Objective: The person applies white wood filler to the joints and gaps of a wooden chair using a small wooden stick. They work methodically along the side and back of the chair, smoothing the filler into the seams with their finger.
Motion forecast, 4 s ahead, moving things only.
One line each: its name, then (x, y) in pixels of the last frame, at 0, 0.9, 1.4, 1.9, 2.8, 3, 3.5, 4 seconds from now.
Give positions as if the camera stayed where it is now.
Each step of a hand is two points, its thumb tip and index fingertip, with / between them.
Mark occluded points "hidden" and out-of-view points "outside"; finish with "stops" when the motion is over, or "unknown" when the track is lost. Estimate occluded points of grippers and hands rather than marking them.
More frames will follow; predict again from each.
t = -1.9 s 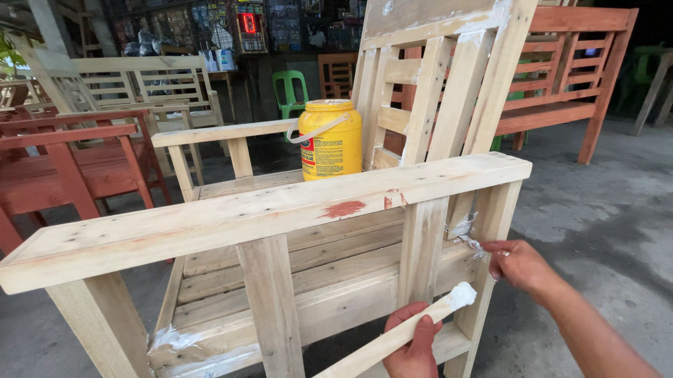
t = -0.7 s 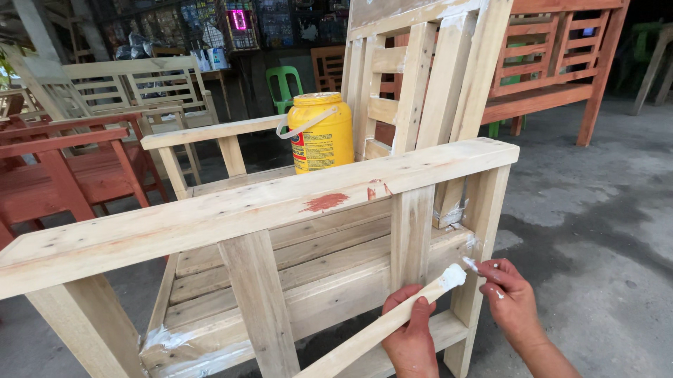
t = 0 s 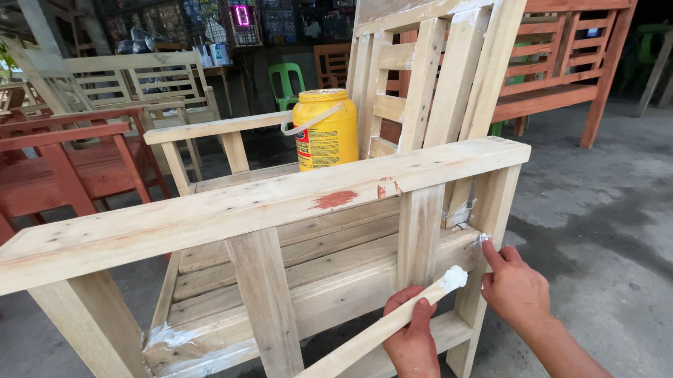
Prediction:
right hand: (489, 278)/(487, 242) (476, 280)/(481, 242) (492, 277)/(481, 258) (493, 262)/(487, 236) (493, 260)/(476, 230) (489, 259)/(478, 227) (492, 262)/(469, 248) (492, 268)/(477, 260)

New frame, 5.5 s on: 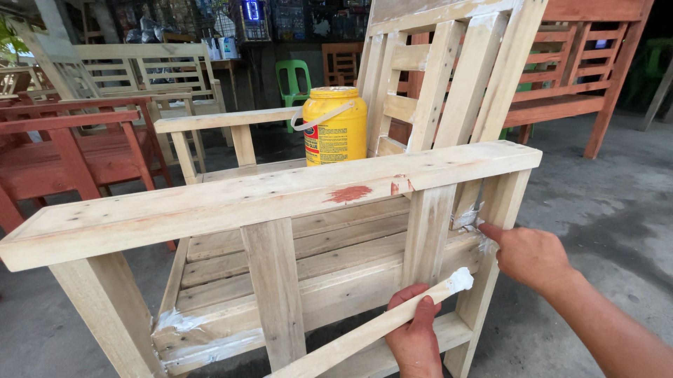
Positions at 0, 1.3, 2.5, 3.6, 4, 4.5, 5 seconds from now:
long wooden stick with white filler on its tip: (366, 334) (362, 340) (355, 342) (356, 342) (357, 343) (357, 343) (348, 342)
right hand: (504, 252)/(481, 224) (479, 292)/(477, 260) (463, 305)/(472, 267) (477, 288)/(470, 273) (482, 268)/(478, 251) (473, 277)/(465, 256) (475, 295)/(473, 266)

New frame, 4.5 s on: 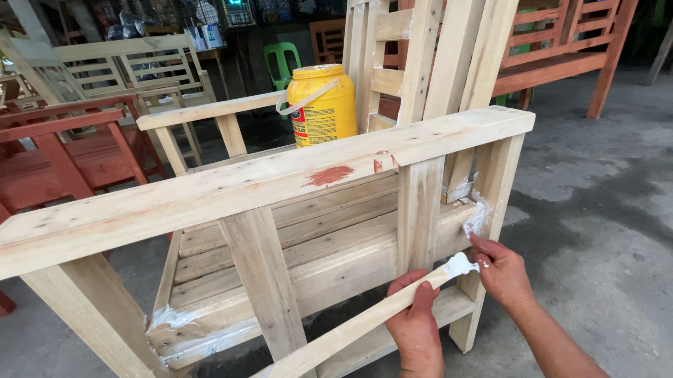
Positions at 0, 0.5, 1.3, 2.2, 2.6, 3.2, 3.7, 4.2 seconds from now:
long wooden stick with white filler on its tip: (362, 323) (352, 323) (353, 325) (348, 326) (352, 327) (351, 333) (370, 326) (388, 332)
left hand: (427, 284)/(418, 274) (421, 281)/(415, 271) (421, 283)/(415, 273) (416, 284)/(409, 274) (420, 286)/(414, 276) (418, 294)/(411, 285) (420, 291)/(414, 283) (423, 303)/(417, 293)
right hand: (474, 249)/(465, 229) (477, 267)/(474, 239) (468, 278)/(474, 243) (494, 271)/(490, 255) (500, 289)/(491, 278) (505, 293)/(491, 282) (488, 265)/(481, 255) (474, 261)/(469, 249)

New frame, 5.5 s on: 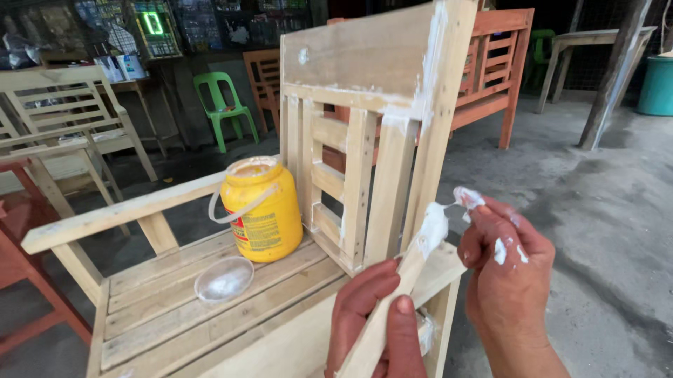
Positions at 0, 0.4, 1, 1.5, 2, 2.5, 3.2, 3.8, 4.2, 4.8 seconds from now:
long wooden stick with white filler on its tip: (387, 310) (361, 299) (294, 333) (398, 219) (273, 361) outside outside outside outside outside
left hand: (399, 300)/(392, 283) (361, 296)/(351, 288) (385, 197)/(374, 161) (444, 121)/(438, 96) (381, 206)/(373, 194) (383, 263)/(379, 248) (399, 257)/(393, 245) (403, 255)/(398, 240) (393, 266)/(385, 256) (376, 295)/(367, 288)
right hand: (483, 211)/(472, 199) (510, 215)/(497, 211) (533, 197)/(517, 203) (475, 193)/(458, 192) (446, 253)/(415, 247) (429, 295)/(406, 273) (443, 330)/(405, 302) (447, 307)/(424, 299) (437, 298)/(407, 299) (444, 291)/(411, 282)

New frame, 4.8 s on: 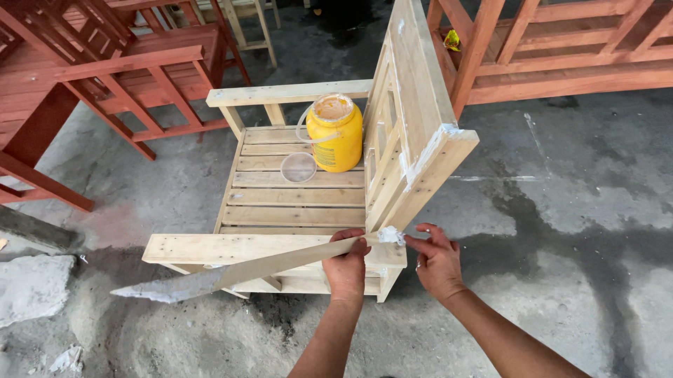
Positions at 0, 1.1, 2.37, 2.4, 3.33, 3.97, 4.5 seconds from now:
long wooden stick with white filler on its tip: (258, 268) (247, 267) (252, 278) (251, 278) (265, 253) (361, 234) (405, 201)
left hand: (364, 241)/(361, 234) (353, 238)/(350, 233) (350, 244)/(347, 238) (348, 245)/(346, 238) (362, 238)/(360, 232) (424, 194)/(421, 185) (454, 155)/(451, 144)
right hand: (425, 260)/(405, 242) (426, 255)/(405, 243) (409, 275)/(381, 244) (410, 275)/(383, 244) (400, 266)/(384, 247) (490, 182)/(482, 167) (509, 124)/(494, 115)

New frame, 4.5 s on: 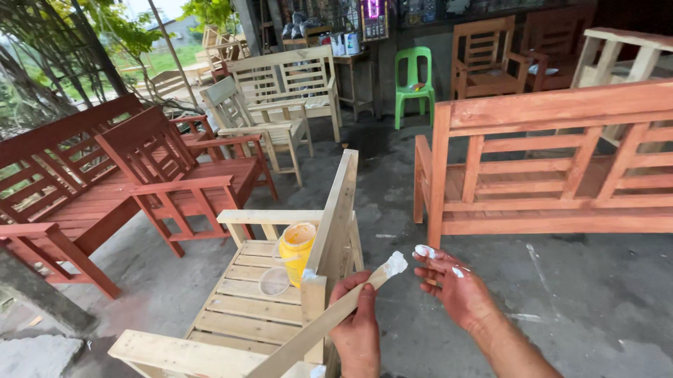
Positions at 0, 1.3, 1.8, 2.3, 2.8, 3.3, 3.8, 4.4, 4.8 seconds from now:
long wooden stick with white filler on its tip: (319, 327) (345, 288) (317, 374) outside outside outside (277, 317) (266, 284) (263, 298)
left hand: (368, 287)/(367, 277) (345, 239)/(339, 236) (315, 298)/(306, 298) (307, 325)/(300, 325) (300, 326)/(292, 327) (302, 303)/(294, 303) (309, 248)/(304, 248) (312, 235)/(307, 232) (310, 239)/(306, 236)
right hand: (435, 262)/(426, 252) (352, 207)/(344, 208) (334, 268)/(319, 263) (322, 295)/(305, 291) (321, 303)/(301, 301) (325, 288)/(305, 283) (326, 253)/(312, 249) (326, 237)/(320, 239) (325, 245)/(316, 242)

